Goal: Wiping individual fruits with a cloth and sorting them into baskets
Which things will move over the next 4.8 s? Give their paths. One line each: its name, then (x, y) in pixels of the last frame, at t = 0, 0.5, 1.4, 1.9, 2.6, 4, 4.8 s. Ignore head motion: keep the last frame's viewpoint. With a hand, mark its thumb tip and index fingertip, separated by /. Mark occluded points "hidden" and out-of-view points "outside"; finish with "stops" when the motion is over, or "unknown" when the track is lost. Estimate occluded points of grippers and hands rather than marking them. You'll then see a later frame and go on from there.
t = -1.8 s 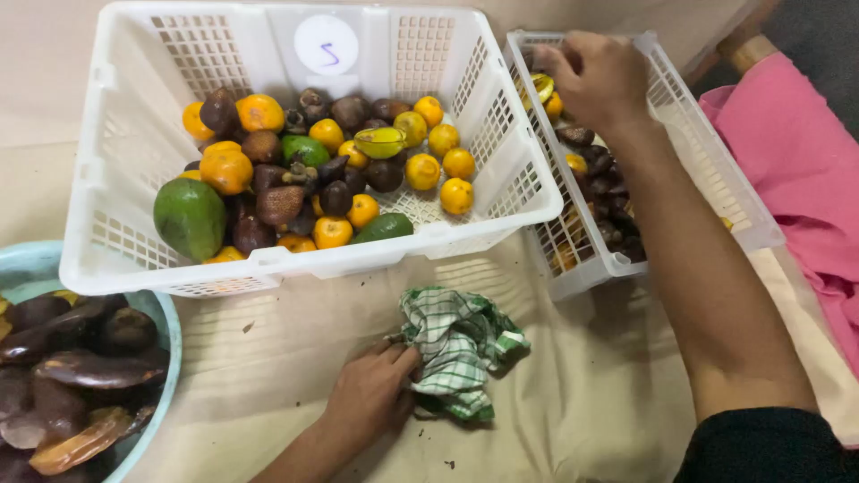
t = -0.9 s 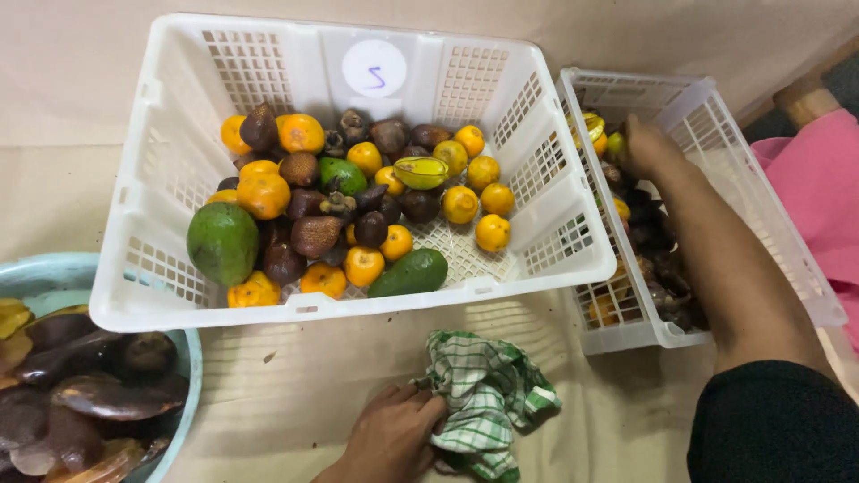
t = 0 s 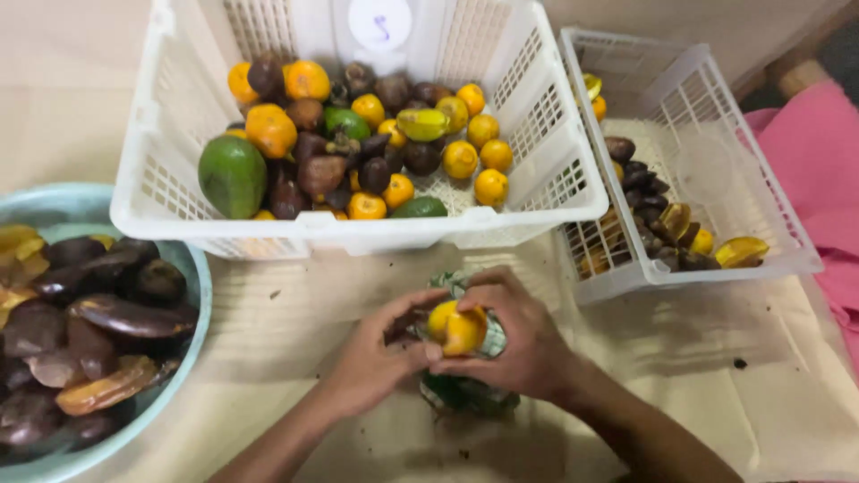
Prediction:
green and white checked cloth: (472, 362) (455, 344) (455, 345) (456, 346) (457, 348) (470, 341) (468, 336)
yellow-green orange: (456, 327) (416, 310) (416, 305) (418, 309) (409, 304) (432, 320) (423, 317)
left hand: (444, 350)/(446, 294) (411, 310)/(415, 307) (408, 308)/(414, 290) (424, 326)/(409, 297) (413, 322)/(392, 300) (444, 350)/(435, 296) (433, 338)/(425, 293)
right hand: (437, 370)/(463, 304) (447, 358)/(442, 314) (492, 312)/(462, 286) (455, 342)/(448, 320) (480, 334)/(472, 329) (476, 330)/(465, 317) (462, 354)/(441, 332)

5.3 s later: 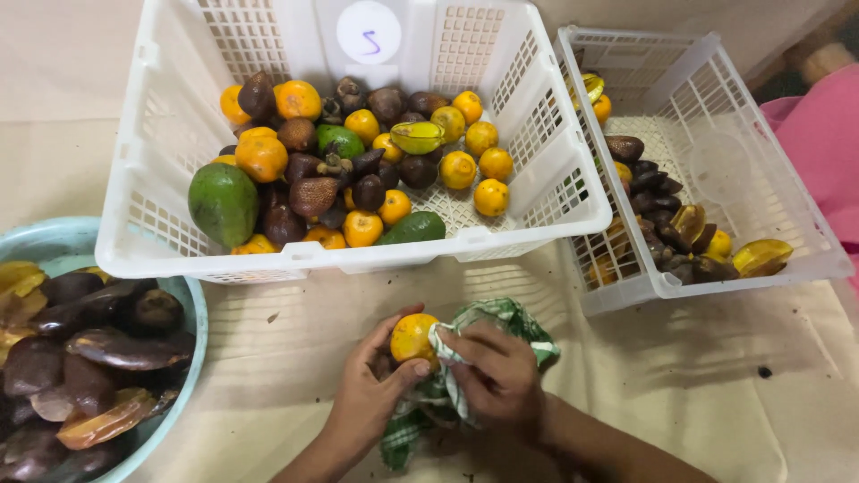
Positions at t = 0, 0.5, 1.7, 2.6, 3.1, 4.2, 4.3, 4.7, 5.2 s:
green and white checked cloth: (463, 365) (457, 375) (460, 368) (460, 391) (486, 344) (493, 339) (497, 329) (456, 420) (495, 330)
yellow-green orange: (416, 341) (418, 339) (425, 348) (428, 344) (431, 358) (438, 355) (440, 356) (434, 351) (421, 336)
left hand: (430, 363)/(419, 311) (435, 367)/(421, 307) (443, 382)/(426, 310) (428, 363)/(430, 314) (443, 393)/(443, 329) (436, 383)/(437, 331) (436, 381)/(435, 332) (437, 382)/(422, 323) (408, 355)/(409, 352)
right hand: (452, 357)/(442, 332) (452, 341)/(440, 317) (460, 358)/(434, 338) (459, 326)/(438, 312) (476, 375)/(449, 354) (480, 392)/(450, 369) (467, 394)/(446, 372) (472, 342)/(449, 324) (439, 380)/(422, 365)

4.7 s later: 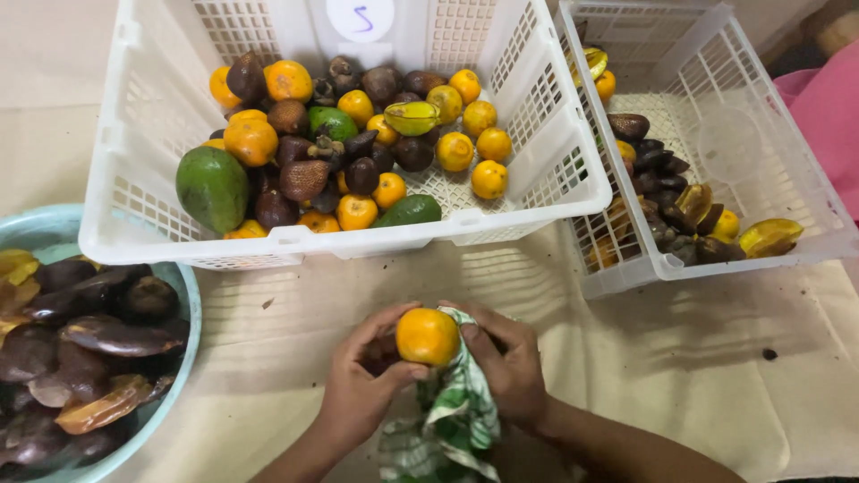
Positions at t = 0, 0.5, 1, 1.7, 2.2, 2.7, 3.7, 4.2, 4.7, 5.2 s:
green and white checked cloth: (450, 405) (486, 317) (484, 313) (474, 316) (487, 305) (478, 323) (491, 308) (483, 311) (469, 316) (436, 359)
yellow-green orange: (427, 337) (415, 322) (417, 332) (419, 332) (417, 327) (420, 332) (411, 335) (417, 329) (410, 323) (410, 316)
left hand: (431, 368)/(415, 309) (402, 341)/(403, 338) (414, 355)/(429, 322) (412, 350)/(410, 291) (405, 341)/(407, 300) (409, 346)/(414, 312) (406, 347)/(413, 311) (409, 348)/(410, 294) (401, 340)/(402, 281) (401, 320)/(397, 300)
right hand: (465, 327)/(442, 309) (431, 366)/(412, 351) (441, 369)/(420, 349) (456, 353)/(431, 328) (441, 352)/(425, 327) (451, 326)/(437, 299) (450, 355)/(428, 334) (448, 380)/(420, 352) (457, 343)/(430, 323) (442, 306)/(428, 281)

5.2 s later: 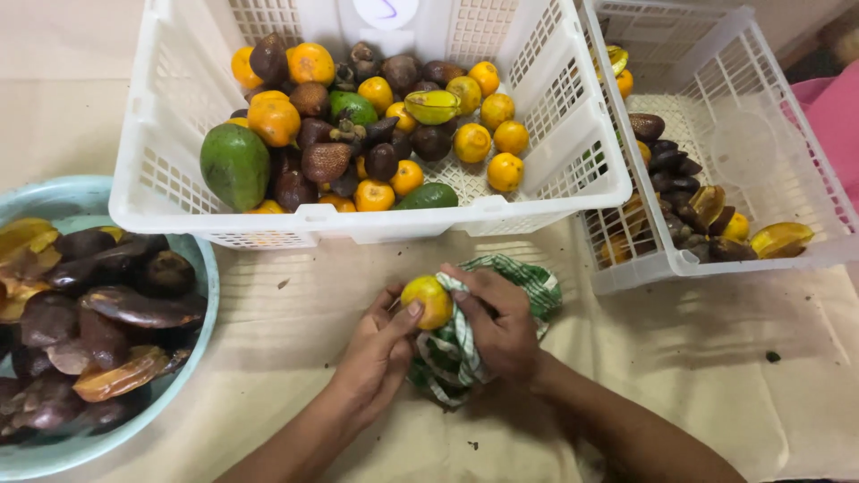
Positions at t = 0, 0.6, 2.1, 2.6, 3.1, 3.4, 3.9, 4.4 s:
green and white checked cloth: (467, 333) (485, 308) (460, 338) (471, 347) stops
yellow-green orange: (425, 302) (418, 292) (402, 285) (442, 330) (440, 301) (442, 307) (438, 305) (440, 316)
left hand: (417, 305)/(412, 287) (405, 295)/(409, 273) (397, 294)/(395, 266) (437, 349)/(430, 318) (440, 330)/(425, 280) (433, 329)/(425, 299) (441, 332)/(427, 284) (450, 339)/(426, 304)
right hand: (459, 293)/(446, 267) (437, 326)/(412, 307) (456, 310)/(454, 282) (445, 366)/(438, 292) (443, 342)/(450, 297) (456, 330)/(445, 276) (455, 338)/(449, 288) (453, 339)/(445, 284)

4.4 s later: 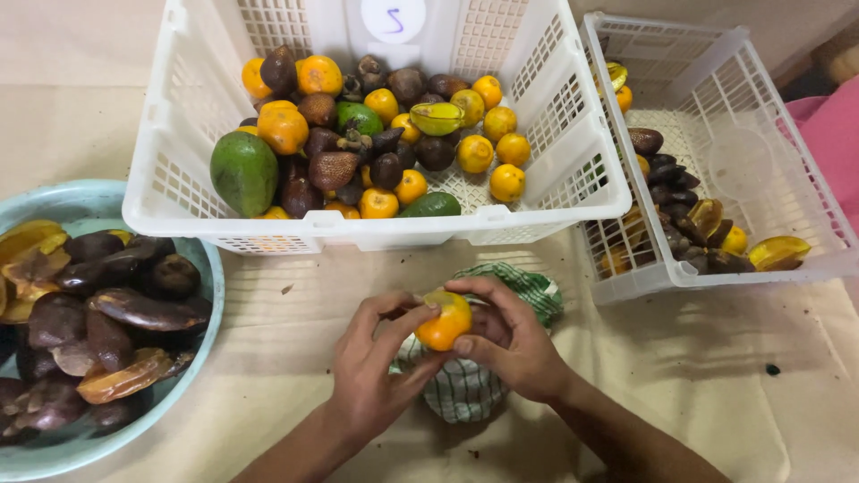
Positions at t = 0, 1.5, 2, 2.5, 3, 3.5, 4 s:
green and white checked cloth: (472, 356) (472, 356) (472, 356) (472, 356) (498, 333) (491, 335) (497, 325)
yellow-green orange: (443, 321) (451, 324) (458, 338) (448, 348) (425, 135) (352, 111) (386, 98)
left hand: (452, 343)/(430, 308) (455, 360)/(427, 302) (472, 403)/(448, 308) (462, 385)/(440, 323) (479, 392)/(486, 352) (454, 392)/(467, 357) (460, 382)/(478, 347)
right hand: (455, 344)/(449, 290) (499, 336)/(459, 279) (487, 330)/(451, 315) (471, 396)/(440, 319) (409, 183)/(421, 96) (386, 127)/(319, 81) outside

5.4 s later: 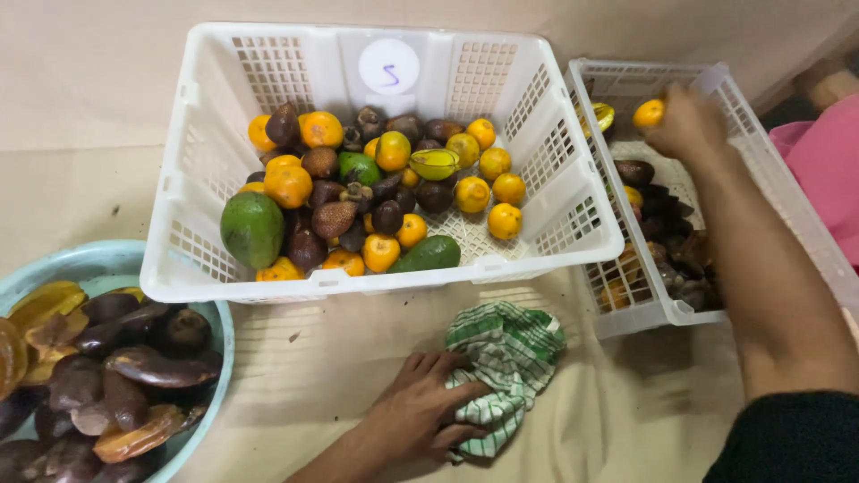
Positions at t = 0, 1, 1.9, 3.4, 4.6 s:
green and white checked cloth: (502, 365) (470, 409) (478, 407) (468, 410) (461, 430)
bright orange tangerine: (650, 115) (416, 349) (427, 361) (429, 360) (422, 371)
left hand: (483, 434)/(488, 394) (417, 355)/(414, 329) (436, 380)/(415, 334) (441, 370)/(424, 341) (411, 369)/(424, 333)
right hand: (642, 130)/(664, 109) (445, 407)/(451, 359) (456, 389)/(487, 387) (454, 398)/(455, 364) (480, 395)/(463, 385)

